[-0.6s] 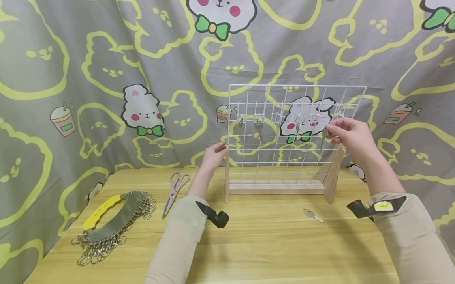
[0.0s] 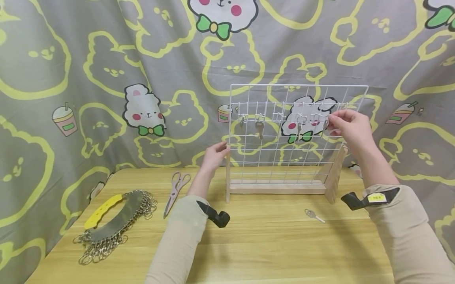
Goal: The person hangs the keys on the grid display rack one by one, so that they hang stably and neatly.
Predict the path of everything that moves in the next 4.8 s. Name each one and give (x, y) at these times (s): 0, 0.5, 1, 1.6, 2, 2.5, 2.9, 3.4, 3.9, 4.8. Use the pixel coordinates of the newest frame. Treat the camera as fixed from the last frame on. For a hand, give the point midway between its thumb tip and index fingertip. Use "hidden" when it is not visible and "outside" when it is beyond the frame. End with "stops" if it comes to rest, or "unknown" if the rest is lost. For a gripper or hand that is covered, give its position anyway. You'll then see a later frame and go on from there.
dark-headed metal key: (328, 124) (325, 125) (319, 128) (314, 125) stops
right hand: (331, 116) (329, 117) (325, 123) (323, 150) (322, 175) (317, 200) (311, 208) (310, 215) stops

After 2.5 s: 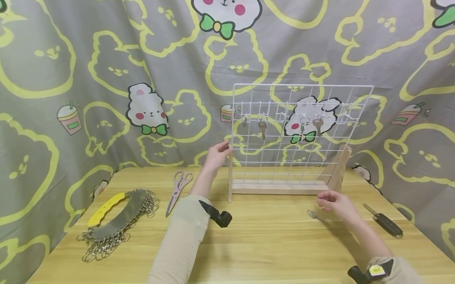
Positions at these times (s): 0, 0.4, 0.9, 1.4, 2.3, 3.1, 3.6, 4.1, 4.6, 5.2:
silver key with ring: (315, 216) (315, 216) (312, 215) (313, 215) (313, 216) (318, 222) (313, 210) (324, 202) (338, 181) (352, 154)
right hand: (319, 201) (314, 209) (312, 216) (312, 216) (311, 216) (315, 216) (318, 212) (327, 197) (341, 177) (357, 146)

